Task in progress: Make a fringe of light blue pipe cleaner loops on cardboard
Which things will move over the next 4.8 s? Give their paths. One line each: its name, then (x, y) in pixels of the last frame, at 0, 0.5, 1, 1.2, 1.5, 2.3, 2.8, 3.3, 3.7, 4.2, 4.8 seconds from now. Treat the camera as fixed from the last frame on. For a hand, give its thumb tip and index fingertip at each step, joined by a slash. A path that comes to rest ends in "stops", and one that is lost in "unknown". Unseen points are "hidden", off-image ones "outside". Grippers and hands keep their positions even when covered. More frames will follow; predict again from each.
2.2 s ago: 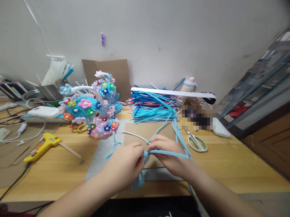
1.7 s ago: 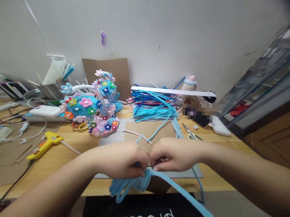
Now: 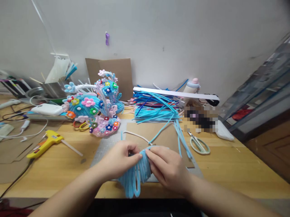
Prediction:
light blue pipe cleaner loop fringe: (136, 172) (137, 161) (138, 145) (140, 147) (142, 151) (149, 150) (150, 147) (147, 147) stops
left hand: (141, 155)/(137, 161) (140, 149)/(138, 155) (150, 128)/(146, 133) (155, 132)/(148, 136) (157, 134)/(149, 139) (151, 126)/(148, 122) (148, 141)/(147, 142) (146, 142)/(147, 143) stops
right hand: (152, 163)/(145, 154) (159, 148)/(157, 144) (152, 129)/(150, 129) (155, 130)/(154, 131) (159, 130)/(155, 129) (155, 142)/(148, 134) (150, 136)/(150, 136) (151, 144)/(150, 140) (149, 144)/(150, 141) (148, 141)/(149, 141) (147, 142)/(149, 143)

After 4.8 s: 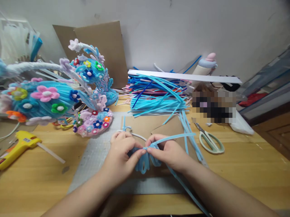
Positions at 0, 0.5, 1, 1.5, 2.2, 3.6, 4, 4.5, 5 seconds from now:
light blue pipe cleaner loop fringe: (144, 159) (145, 161) (144, 160) (144, 161) (144, 161) (142, 163) (142, 162) (142, 162) (139, 163)

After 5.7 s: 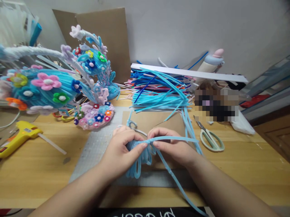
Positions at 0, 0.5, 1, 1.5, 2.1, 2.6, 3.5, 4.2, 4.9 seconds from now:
light blue pipe cleaner loop fringe: (140, 156) (141, 157) (140, 157) (141, 156) (139, 151) (140, 151) (143, 165) (143, 160) (149, 155)
left hand: (146, 144)/(145, 146) (146, 145)/(146, 147) (146, 147)/(146, 149) (145, 147)/(146, 150) (143, 143)/(144, 146) (143, 143)/(144, 144) (149, 149)/(146, 153) (147, 149)/(145, 151) (143, 144)/(143, 141)
right hand: (151, 144)/(150, 141) (152, 144)/(149, 143) (150, 144)/(148, 144) (148, 152)/(151, 146) (149, 147)/(150, 141) (149, 146)/(150, 142) (150, 152)/(149, 151) (149, 150)/(150, 147) (156, 138)/(154, 137)

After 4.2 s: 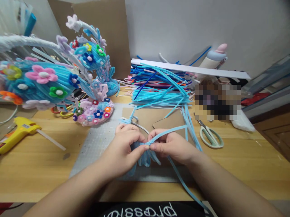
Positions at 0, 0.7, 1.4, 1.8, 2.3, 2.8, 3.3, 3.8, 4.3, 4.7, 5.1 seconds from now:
light blue pipe cleaner loop fringe: (143, 156) (149, 151) (147, 154) (144, 154) (144, 147) (145, 156) (128, 130) (136, 139) (137, 136) (136, 133) (135, 133)
left hand: (147, 145)/(145, 147) (143, 140)/(143, 137) (141, 142)/(143, 141) (144, 146)/(142, 149) (138, 137)/(138, 138) (148, 144)/(145, 146) (138, 107)/(132, 114) (135, 119)/(129, 130) (134, 122)/(131, 131) (133, 122)/(132, 130) (133, 121)/(132, 128)
right hand: (149, 146)/(151, 143) (156, 134)/(154, 133) (154, 135)/(152, 133) (150, 138)/(147, 138) (155, 139)/(150, 130) (149, 145)/(149, 138) (153, 149)/(150, 139) (154, 141)/(153, 140) (147, 144)/(148, 146) (145, 145)/(146, 148) (143, 144)/(148, 149)

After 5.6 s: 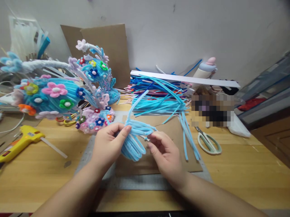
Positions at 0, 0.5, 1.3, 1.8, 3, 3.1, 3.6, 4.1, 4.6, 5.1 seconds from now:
light blue pipe cleaner loop fringe: (134, 140) (136, 143) (135, 141) (133, 142) (133, 146) (132, 143) (133, 142) (134, 141) (133, 141) (135, 144)
left hand: (130, 128)/(127, 137) (133, 130)/(132, 137) (132, 130)/(131, 137) (132, 130)/(131, 135) (133, 132)/(135, 130) (133, 132)/(134, 131) (132, 131)/(131, 133) (130, 130)/(129, 131) (130, 130)/(129, 131) (134, 132)/(133, 135)
right hand: (151, 145)/(149, 137) (149, 146)/(147, 143) (141, 149)/(142, 152) (140, 151)/(141, 155) (150, 145)/(146, 145) (152, 145)/(148, 145) (143, 153)/(141, 153) (143, 149)/(144, 154) (142, 150)/(146, 154) (147, 140)/(147, 134)

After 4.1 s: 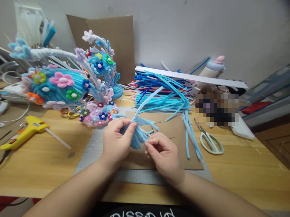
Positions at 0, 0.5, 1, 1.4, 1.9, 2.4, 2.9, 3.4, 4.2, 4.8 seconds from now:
light blue pipe cleaner loop fringe: (138, 135) (137, 136) (138, 138) (138, 137) (138, 137) (135, 136) (136, 135) (137, 136) (136, 134) (141, 143)
left hand: (135, 124)/(133, 125) (134, 124)/(133, 125) (138, 126)/(137, 129) (137, 126)/(136, 125) (137, 126)/(136, 127) (132, 123)/(132, 125) (134, 122)/(133, 125) (135, 123)/(134, 125) (134, 125)/(134, 126) (143, 133)/(143, 136)
right hand: (146, 144)/(147, 149) (146, 144)/(150, 148) (150, 136)/(151, 129) (153, 137)/(153, 138) (149, 145)/(150, 147) (143, 145)/(145, 149) (146, 142)/(146, 142) (149, 140)/(150, 140) (150, 150)/(145, 145) (148, 143)/(146, 144)

